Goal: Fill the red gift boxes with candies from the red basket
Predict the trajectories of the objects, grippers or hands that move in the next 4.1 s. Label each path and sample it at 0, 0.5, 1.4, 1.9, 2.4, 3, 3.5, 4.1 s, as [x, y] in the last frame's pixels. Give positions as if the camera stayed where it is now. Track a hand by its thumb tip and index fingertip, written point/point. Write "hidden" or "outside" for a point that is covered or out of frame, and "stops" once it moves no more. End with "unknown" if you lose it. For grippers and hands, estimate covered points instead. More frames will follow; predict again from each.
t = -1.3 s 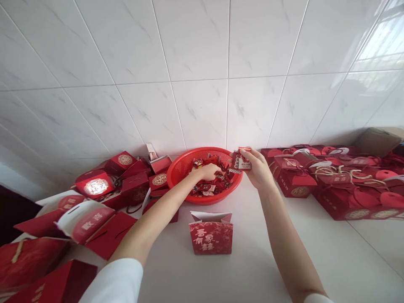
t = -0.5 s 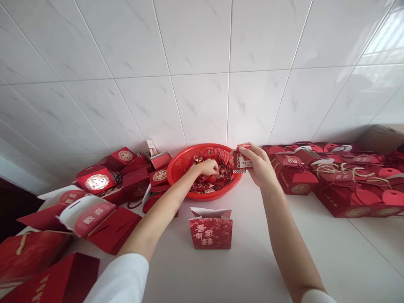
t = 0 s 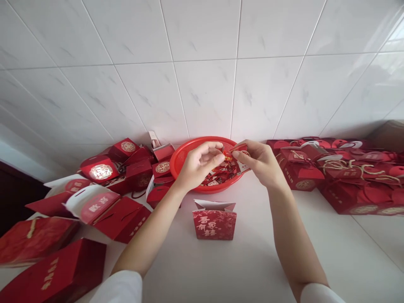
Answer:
red floral gift bag with Chinese characters: [215, 222] [214, 223] [218, 221] [222, 216] [219, 213] [220, 188] [220, 194] [222, 195]
handful of wrapped candies: [240, 157] [242, 168] [231, 206] [226, 190] hidden hidden hidden hidden
left hand: [224, 158]/[224, 152] [207, 206]/[214, 206] [218, 223]/[227, 210] [211, 217]/[221, 207] [207, 201]/[222, 197] [204, 168]/[202, 145] [208, 173]/[210, 170] [209, 170]/[210, 162]
right hand: [233, 152]/[232, 155] [234, 165]/[233, 165] [227, 212]/[222, 218] [217, 199]/[214, 201] [222, 195]/[216, 179] [225, 167]/[222, 159] [227, 158]/[228, 168] [228, 167]/[228, 170]

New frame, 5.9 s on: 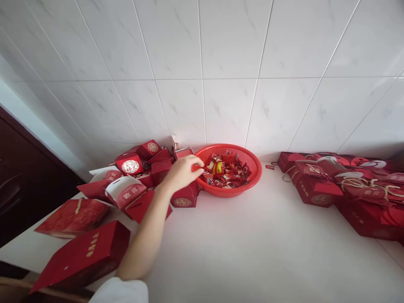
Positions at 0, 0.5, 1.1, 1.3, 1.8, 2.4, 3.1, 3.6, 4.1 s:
small red gift box with red cord handles: [184, 195] [189, 199] [228, 220] [231, 227] [225, 229] [223, 233] [221, 225] [223, 227] [217, 221]
left hand: [202, 171]/[203, 171] [180, 183]/[182, 188] [228, 199]/[231, 201] [223, 213]/[232, 200] [212, 227]/[219, 197] [211, 228]/[221, 198] [204, 228]/[223, 198] [206, 224]/[215, 208] [217, 207]/[223, 194]

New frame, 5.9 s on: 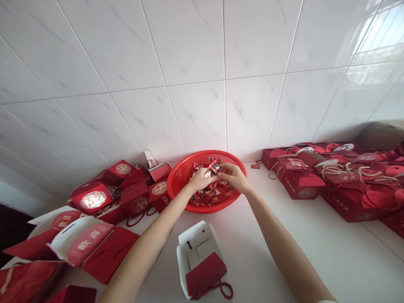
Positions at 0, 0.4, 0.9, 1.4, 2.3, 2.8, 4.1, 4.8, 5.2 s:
handful of wrapped candies: [214, 169] [218, 167] [218, 169] [220, 167] [232, 166] [234, 164] [235, 165] [233, 160] [233, 161]
left hand: [222, 177]/[219, 174] [216, 163]/[216, 169] [217, 169]/[217, 163] [216, 171]/[216, 165] [231, 189]/[229, 188] [216, 171]/[218, 168] [208, 185]/[209, 182] [223, 174]/[227, 174] [216, 185]/[220, 184]
right hand: [216, 174]/[217, 168] [219, 171]/[222, 168] [217, 171]/[221, 170] [220, 168]/[223, 168] [229, 159]/[228, 160] [232, 157]/[230, 158] [233, 157]/[233, 161] [235, 156]/[235, 158] [236, 155]/[236, 159]

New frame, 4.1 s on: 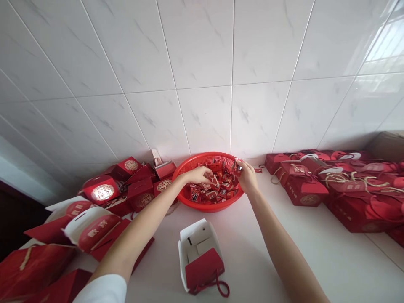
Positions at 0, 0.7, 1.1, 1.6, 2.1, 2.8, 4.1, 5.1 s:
small red gift box with red cord handles: [201, 257] [201, 257] [201, 257] [201, 257] [201, 257] [201, 257] [201, 257] [222, 234]
handful of wrapped candies: [237, 167] [236, 162] [235, 163] [236, 163] [232, 161] [235, 162] [225, 165] [211, 208]
left hand: [210, 186]/[212, 183] [225, 176]/[229, 176] [218, 186]/[222, 186] [226, 183]/[221, 184] [229, 161]/[229, 164] [211, 179]/[218, 177] [215, 173]/[213, 167] [206, 214]/[206, 220]
right hand: [236, 160]/[236, 163] [239, 158]/[238, 161] [239, 158]/[239, 161] [239, 158]/[238, 160] [236, 159]/[235, 159] [237, 158]/[236, 157] [229, 161]/[225, 158] [211, 216]/[210, 219]

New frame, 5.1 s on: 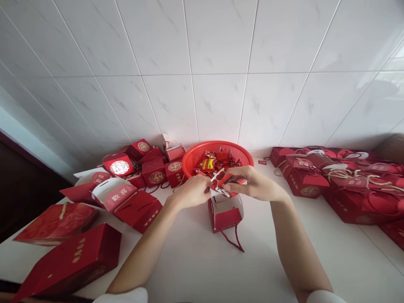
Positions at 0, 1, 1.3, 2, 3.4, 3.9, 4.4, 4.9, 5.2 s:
small red gift box with red cord handles: [225, 210] [227, 213] [228, 213] [227, 213] [228, 220] [223, 220] [222, 218] [225, 222] [233, 219]
handful of wrapped candies: [221, 181] [225, 203] [226, 208] [225, 210] hidden hidden hidden hidden hidden
left hand: [213, 191]/[213, 196] [221, 222]/[225, 194] [220, 222]/[222, 198] [222, 220]/[226, 195] [227, 221]/[231, 210] [225, 222]/[217, 212] [224, 219]/[214, 208] [230, 202]/[223, 203] [234, 203]/[238, 184]
right hand: [222, 187]/[220, 190] [229, 198]/[227, 200] [222, 201]/[219, 201] [238, 217]/[240, 205] [241, 215]/[250, 218] [240, 223]/[241, 224] [236, 212]/[241, 213] [237, 204]/[236, 204] [235, 200]/[235, 198]

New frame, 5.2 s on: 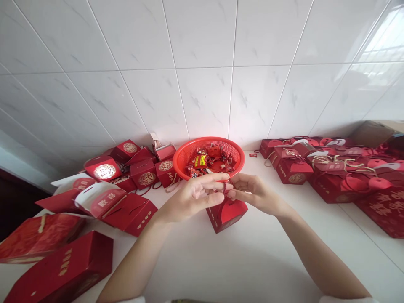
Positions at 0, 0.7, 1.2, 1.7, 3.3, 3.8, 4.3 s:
small red gift box with red cord handles: [226, 211] [255, 205] [319, 193] [303, 186] [315, 194] stops
left hand: [225, 195]/[229, 177] [233, 202]/[236, 185] [219, 182]/[219, 178] [221, 186]/[221, 182] [205, 188]/[211, 183] unknown
right hand: [227, 193]/[227, 191] [263, 182]/[260, 184] [326, 170]/[327, 170] [310, 172]/[315, 169] [253, 156]/[258, 150] [257, 151]/[260, 147] [247, 149]/[249, 145]

